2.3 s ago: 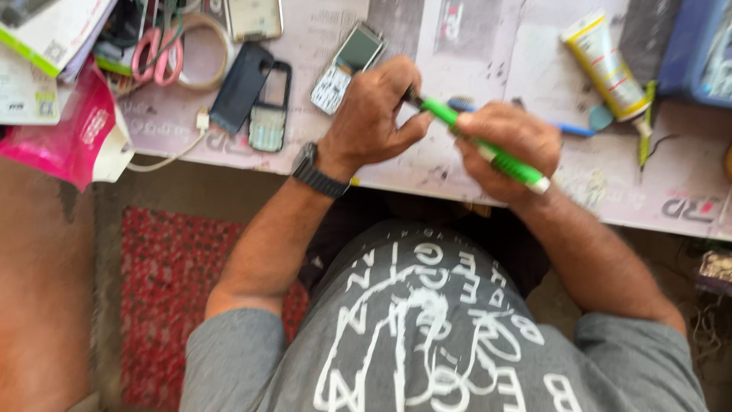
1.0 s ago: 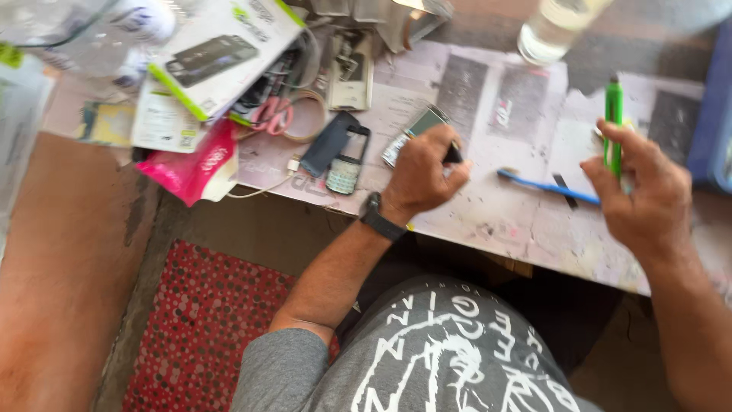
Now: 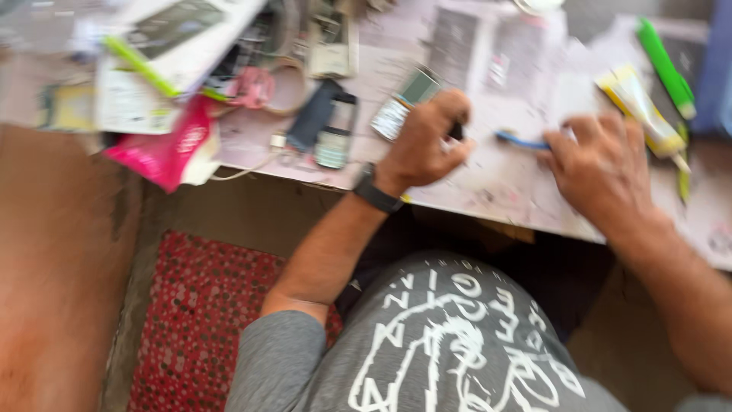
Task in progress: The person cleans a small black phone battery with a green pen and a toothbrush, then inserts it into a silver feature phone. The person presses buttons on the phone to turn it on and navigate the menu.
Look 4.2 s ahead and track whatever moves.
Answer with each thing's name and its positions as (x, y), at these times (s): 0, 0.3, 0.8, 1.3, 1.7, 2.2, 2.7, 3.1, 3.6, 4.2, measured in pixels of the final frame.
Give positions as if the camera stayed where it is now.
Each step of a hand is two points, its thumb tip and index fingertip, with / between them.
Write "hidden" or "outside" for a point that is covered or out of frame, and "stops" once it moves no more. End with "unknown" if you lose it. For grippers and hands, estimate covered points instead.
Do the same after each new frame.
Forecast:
blue toothbrush: (535, 143) (544, 118) (488, 144) (496, 150) (502, 155) (502, 163) (681, 53) (669, 42) (695, 2) (691, 23)
small black phone battery: (456, 130) (450, 134) (443, 161) (442, 167) (443, 177) (445, 175) outside outside outside outside
left hand: (470, 141)/(461, 121) (480, 132)/(449, 132) (466, 149)/(452, 149) (464, 161)/(453, 162) (465, 170)/(471, 160) (467, 168)/(451, 163) outside outside outside outside
right hand: (543, 158)/(547, 144) (559, 123)/(561, 118) (495, 151)/(486, 134) (502, 153)/(490, 145) (499, 156)/(503, 152) (502, 159)/(496, 161) (606, 10)/outside outside outside outside

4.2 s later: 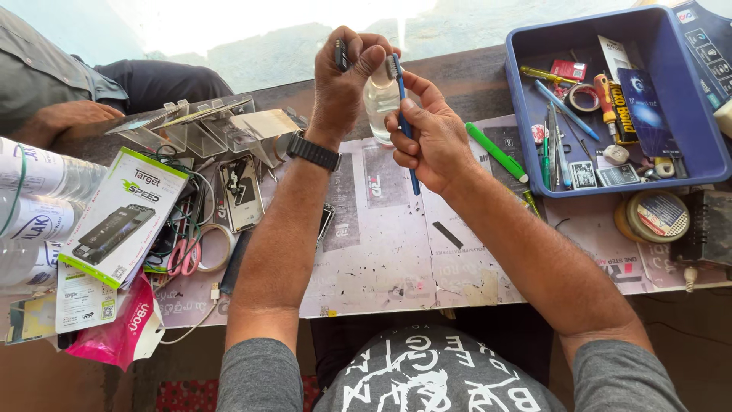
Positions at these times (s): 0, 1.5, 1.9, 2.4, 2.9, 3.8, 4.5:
blue toothbrush: (406, 124) (368, 203) (375, 196) (364, 211) (363, 229) (379, 211) (443, 200)
small black phone battery: (341, 55) (377, 229) (379, 224) (375, 238) (379, 241) (387, 246) (364, 233)
left hand: (378, 49)/(358, 60) (399, 211)/(380, 218) (399, 215)/(379, 220) (399, 220)/(385, 222) (406, 219)/(395, 224) (409, 236)/(397, 234) (387, 217)/(383, 222)
right hand: (407, 96)/(397, 74) (423, 216)/(394, 205) (418, 221)/(397, 219) (416, 219)/(394, 216) (418, 212)/(403, 220) (422, 229)/(402, 231) (431, 236)/(442, 214)

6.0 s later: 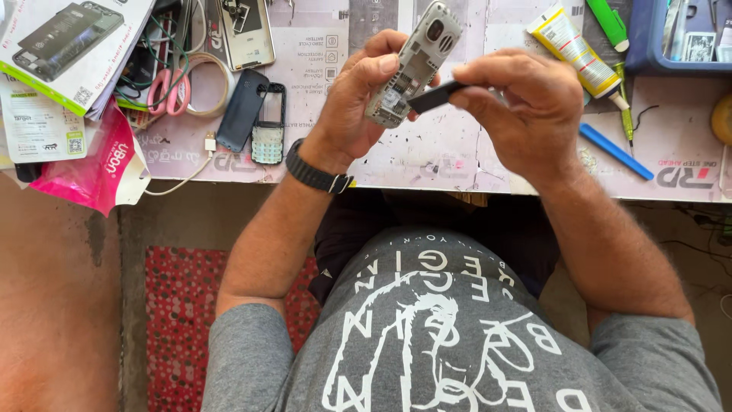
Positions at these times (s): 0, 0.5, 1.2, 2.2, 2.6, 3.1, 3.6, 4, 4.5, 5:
small black phone battery: (435, 97) (408, 77) (418, 75) hidden hidden hidden hidden hidden hidden hidden
silver feature phone: (414, 65) (412, 53) (427, 49) (422, 33) (420, 16) (415, 11) (417, 10) (414, 13) stops
left hand: (389, 54)/(419, 47) (382, 44)/(418, 32) (399, 35)/(427, 35) (406, 47)/(406, 26) (405, 33)/(402, 12) (398, 39)/outside (394, 51)/outside (396, 51)/outside (400, 51)/(413, 2) outside
right hand: (452, 96)/(467, 72) (426, 77)/(437, 59) (428, 62)/(441, 49) (437, 71)/(423, 63) (440, 48)/(422, 46) (439, 39)/(425, 40) (443, 42)/(428, 43) stops

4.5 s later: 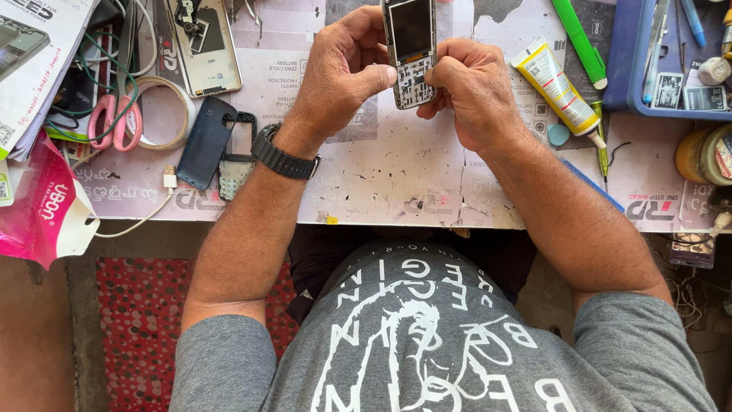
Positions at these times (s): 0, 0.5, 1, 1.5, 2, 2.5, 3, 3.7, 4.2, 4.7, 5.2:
silver feature phone: (411, 49) (407, 48) (405, 49) (403, 52) (402, 48) (403, 52) stops
left hand: (390, 75)/(405, 28) (370, 19)/(401, 13) (358, 11)/(419, 16) (359, 18)/(415, 19) (360, 6)/(419, 10) (358, 18)/(414, 17) (357, 20)/(416, 18) (358, 17)/(420, 19) (360, 16)/(418, 17) (354, 12)/(415, 13) (356, 18)/(417, 18)
right hand: (433, 71)/(418, 71) (428, 71)/(414, 71) (428, 74)/(407, 58) (426, 74)/(407, 70) (424, 71)/(405, 68) (427, 75)/(405, 71) (427, 77)/(406, 72) (424, 75)/(404, 73) (424, 75)/(405, 72) (422, 84)/(405, 78) (421, 82)/(406, 76)

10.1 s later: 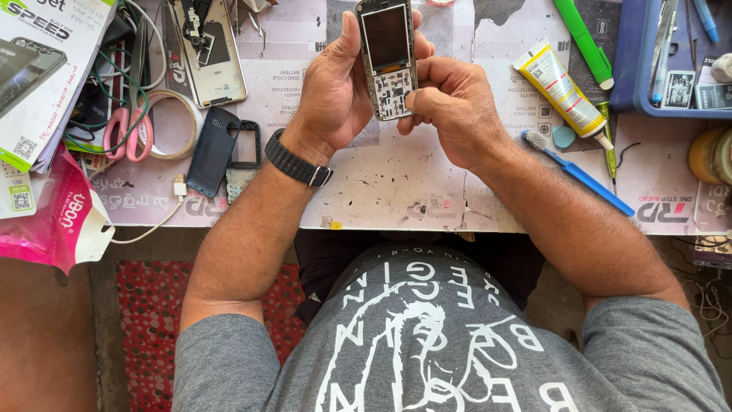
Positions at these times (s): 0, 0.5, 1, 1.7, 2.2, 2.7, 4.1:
small black phone battery: hidden hidden (383, 85) (386, 84) (392, 96) (445, 60) (390, 103)
silver feature phone: (389, 57) (384, 41) (390, 61) (392, 63) (388, 67) (382, 48) (399, 81)
left hand: (342, 22)/(405, 17) (404, 60)/(378, 34) (362, 51)/(392, 50) (375, 59)/(393, 52) (374, 52)/(394, 51) (355, 38)/(381, 36) (377, 70)/(402, 71)
right hand: (415, 100)/(397, 85) (380, 107)/(386, 76) (413, 112)/(412, 66) (404, 119)/(405, 67) (404, 103)/(430, 90) (469, 39)/(448, 25) (403, 98)/(411, 85)

